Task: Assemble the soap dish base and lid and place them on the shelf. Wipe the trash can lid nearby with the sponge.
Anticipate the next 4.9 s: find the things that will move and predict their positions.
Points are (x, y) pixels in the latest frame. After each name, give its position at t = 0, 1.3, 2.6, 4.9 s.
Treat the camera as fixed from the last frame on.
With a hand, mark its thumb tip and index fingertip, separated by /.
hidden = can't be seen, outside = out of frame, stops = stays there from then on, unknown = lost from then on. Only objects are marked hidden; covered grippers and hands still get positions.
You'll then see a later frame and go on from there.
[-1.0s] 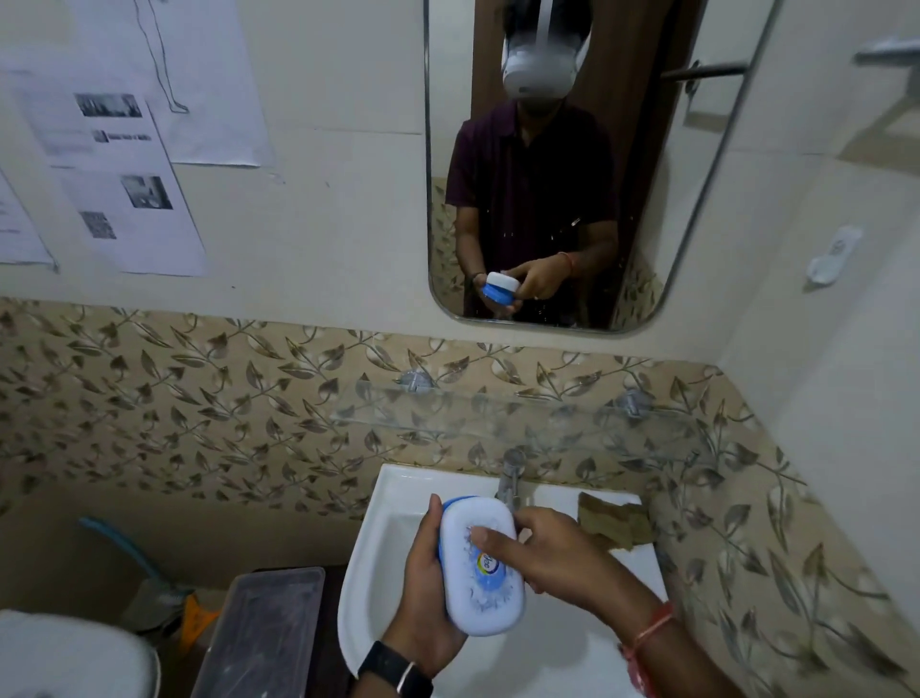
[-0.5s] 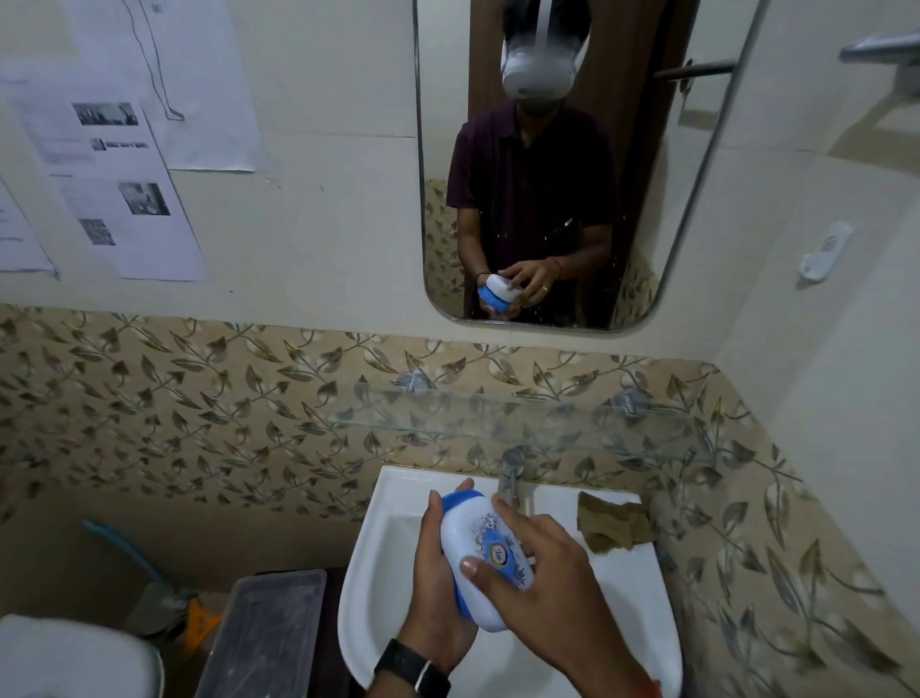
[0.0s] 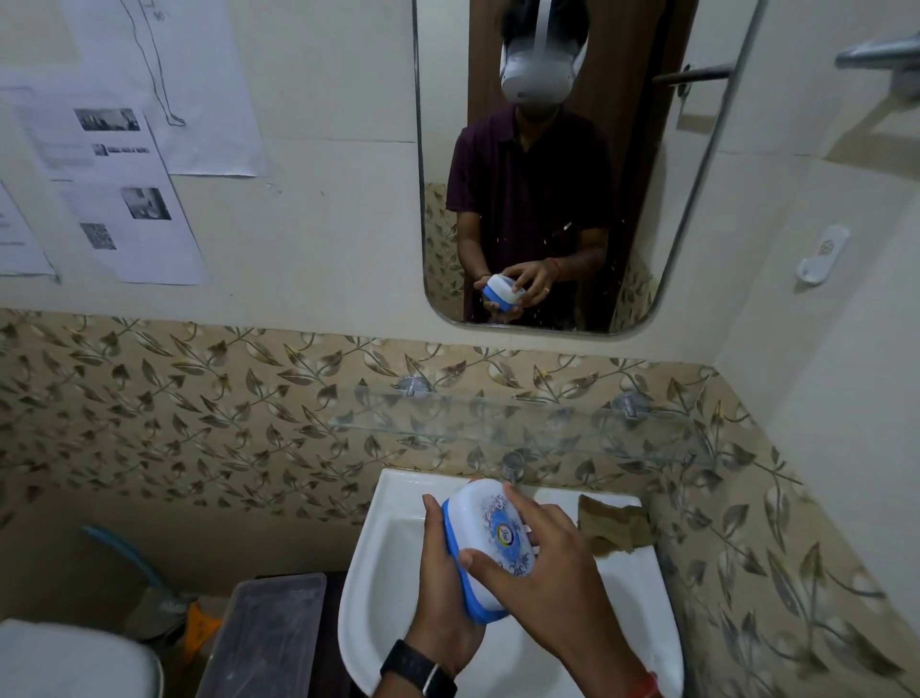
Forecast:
white patterned soap dish lid: (492, 541) (503, 567) (526, 391) (520, 397)
blue soap dish base: (463, 564) (473, 576) (524, 419) (520, 419)
olive-brown sponge cloth: (614, 525) (614, 525) (614, 525) (630, 515)
left hand: (443, 498)/(507, 504) (463, 500)/(529, 512) (489, 394)/(494, 391) (602, 499)/(606, 507)
right hand: (460, 551)/(510, 473) (465, 585)/(510, 508) (555, 400)/(564, 394) outside

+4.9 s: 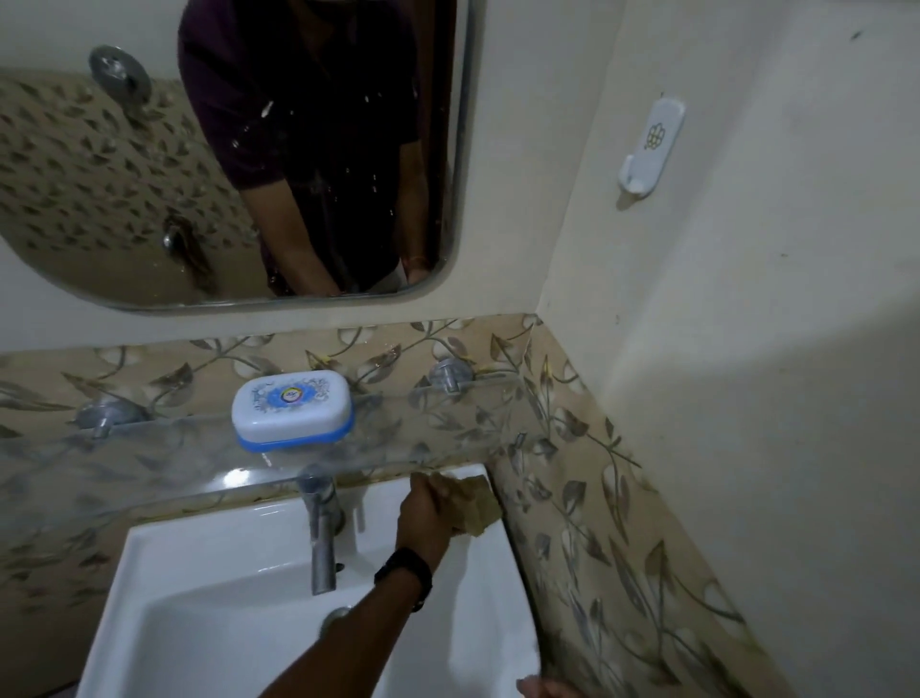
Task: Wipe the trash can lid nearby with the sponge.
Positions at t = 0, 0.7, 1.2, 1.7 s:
olive-brown sponge cloth: (469, 504) outside outside outside
left hand: (438, 489)/(443, 498) outside outside outside

